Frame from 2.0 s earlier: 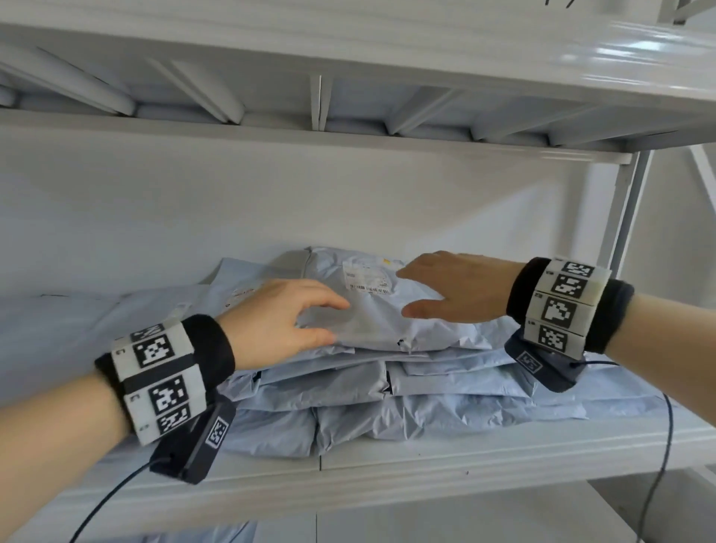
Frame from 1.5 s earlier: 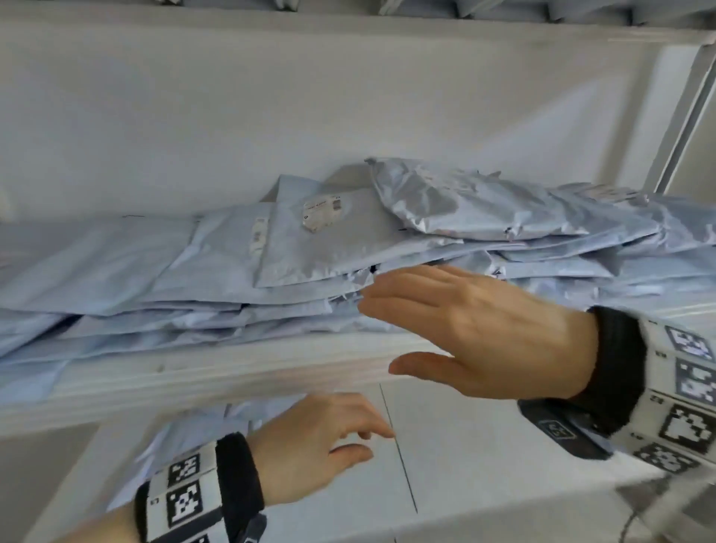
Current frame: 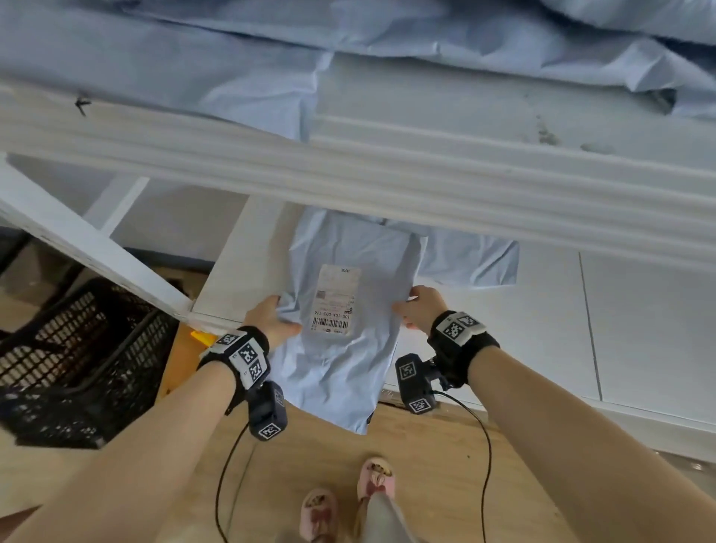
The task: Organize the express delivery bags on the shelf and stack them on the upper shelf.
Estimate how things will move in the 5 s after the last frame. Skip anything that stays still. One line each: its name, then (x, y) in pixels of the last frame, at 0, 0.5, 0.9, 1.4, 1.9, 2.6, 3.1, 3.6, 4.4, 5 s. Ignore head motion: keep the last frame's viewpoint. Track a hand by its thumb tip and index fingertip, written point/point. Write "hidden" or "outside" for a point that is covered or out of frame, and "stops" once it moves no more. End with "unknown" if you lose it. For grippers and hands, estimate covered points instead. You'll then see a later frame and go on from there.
large grey mailer bag with white label: (341, 313) (365, 334) (337, 411) outside hidden outside outside outside outside outside
left hand: (301, 327)/(290, 306) (304, 336)/(314, 328) (288, 393)/(297, 363) (143, 456)/(153, 412) unknown
right hand: (395, 309)/(398, 305) (437, 321)/(434, 316) (457, 404)/(453, 401) outside unknown

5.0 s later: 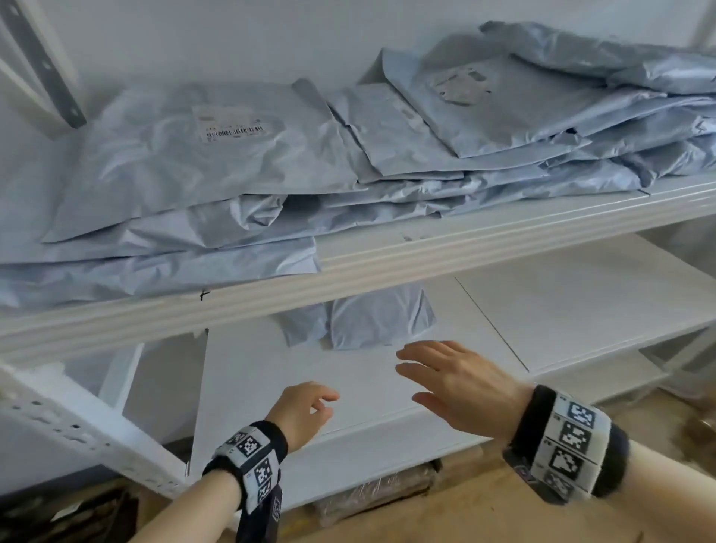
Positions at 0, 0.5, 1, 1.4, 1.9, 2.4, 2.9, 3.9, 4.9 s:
grey mailer bag with black strip: (380, 317) (380, 317) (398, 315) (408, 315) (451, 333) (465, 351) (483, 396) (536, 216) (379, 103)
left hand: (329, 407)/(338, 398) (346, 359)/(325, 348) (362, 345)/(353, 345) (353, 354)/(350, 357) (400, 357)/(379, 355) (434, 395)/(420, 381) (420, 461)/(397, 436) (353, 259)/(309, 165) (306, 134)/(288, 99)
right hand: (419, 406)/(403, 376) (437, 337)/(440, 320) (436, 332)/(438, 318) (440, 344)/(442, 346) (504, 377)/(504, 383) (500, 355)/(502, 359) (532, 405)/(527, 395) (665, 210)/(713, 59) (422, 113)/(429, 101)

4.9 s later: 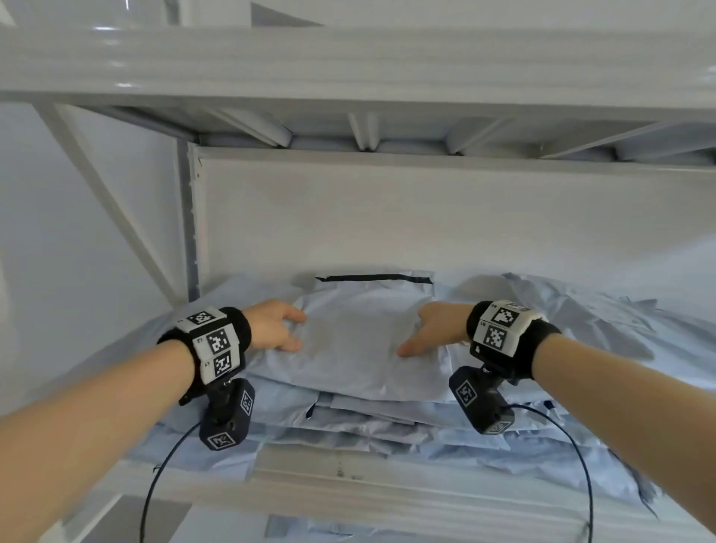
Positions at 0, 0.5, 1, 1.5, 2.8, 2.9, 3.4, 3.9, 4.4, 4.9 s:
grey mailer bag with blue-marked label: (336, 528) (336, 528) (336, 528) (336, 528) (320, 520) (319, 539) outside outside outside outside
left hand: (301, 348)/(304, 317) (309, 349)/(311, 324) (320, 354)/(337, 329) outside outside outside outside outside outside outside
right hand: (395, 353)/(417, 337) (396, 366)/(423, 345) (398, 346)/(409, 314) outside/(295, 518) outside outside outside/(361, 522) outside outside outside

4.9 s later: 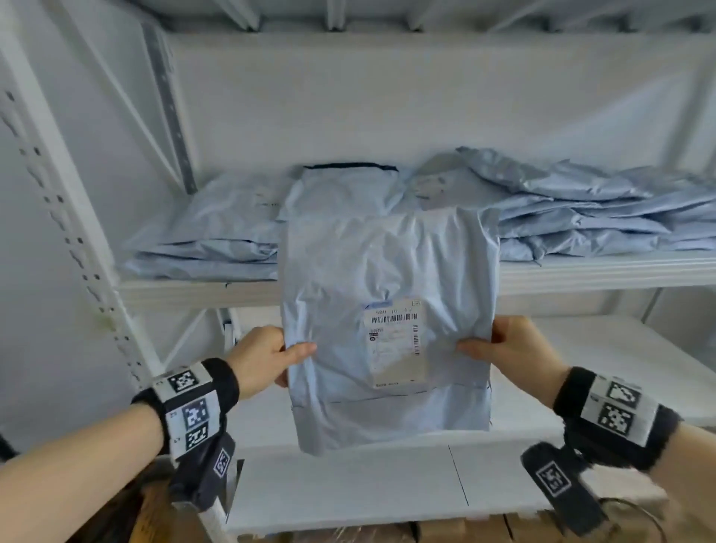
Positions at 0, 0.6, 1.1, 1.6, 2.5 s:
grey mailer bag with blue-marked label: (388, 327) (423, 206) (408, 184) (400, 203) (398, 178)
left hand: (315, 343)/(304, 365) (347, 181)/(342, 127) (367, 182)/(354, 157) (363, 203)/(349, 177) (353, 166)/(346, 140)
right hand: (462, 344)/(465, 346) (493, 168)/(503, 123) (449, 162)/(460, 161) (435, 197)/(446, 192) (423, 176)/(422, 151)

